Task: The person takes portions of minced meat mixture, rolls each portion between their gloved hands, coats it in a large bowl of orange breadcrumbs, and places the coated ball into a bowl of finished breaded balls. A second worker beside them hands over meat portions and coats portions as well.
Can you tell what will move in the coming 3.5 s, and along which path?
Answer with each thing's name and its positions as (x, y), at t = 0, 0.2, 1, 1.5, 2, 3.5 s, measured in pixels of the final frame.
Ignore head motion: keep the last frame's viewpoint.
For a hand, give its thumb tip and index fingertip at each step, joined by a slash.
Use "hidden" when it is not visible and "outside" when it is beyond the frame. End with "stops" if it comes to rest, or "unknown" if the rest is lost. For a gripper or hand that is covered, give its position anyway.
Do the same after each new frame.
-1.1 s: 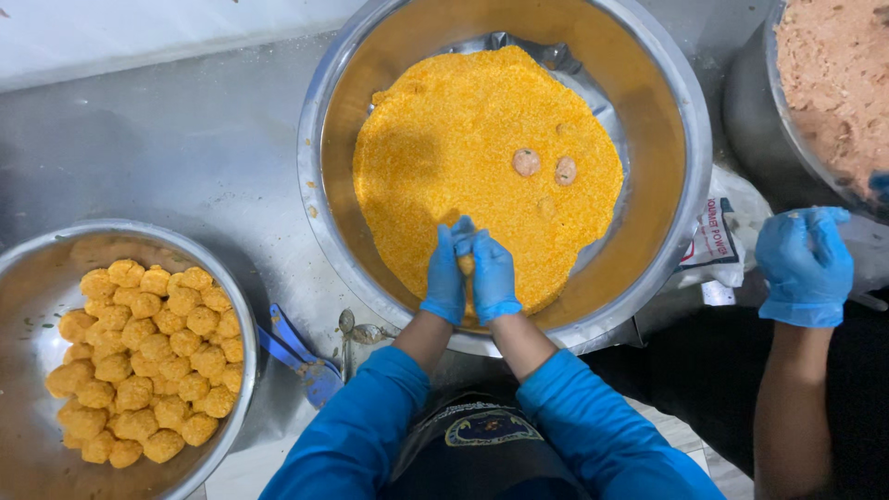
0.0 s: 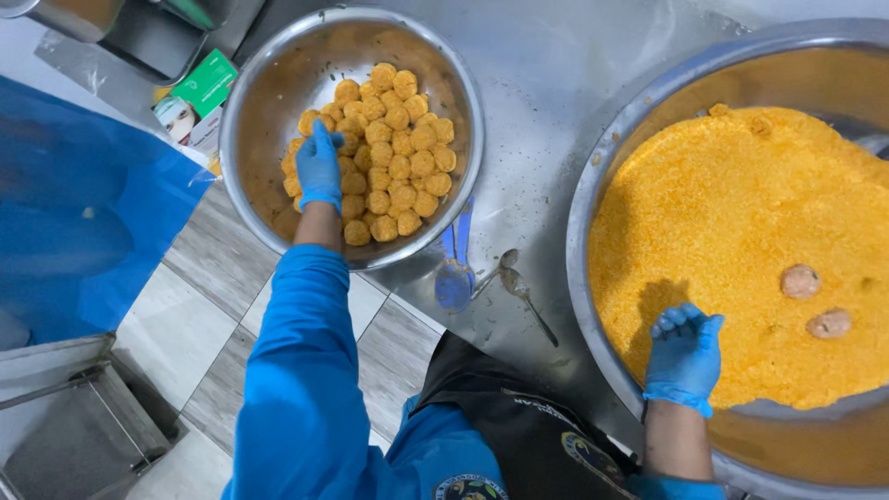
minced meat portion: (829, 324) (829, 324) (829, 324) (743, 328) (658, 325) (661, 322)
left hand: (323, 116)/(345, 135) (404, 124)/(414, 130) (727, 309)/(729, 292) (693, 321)/(698, 307) (651, 295)/(656, 309) (661, 276)/(671, 306)
right hand: (721, 318)/(686, 312) (655, 312)/(663, 305) (775, 336)/(758, 307) (795, 365)/(775, 332) (675, 306)/(681, 298) (718, 337)/(711, 319)

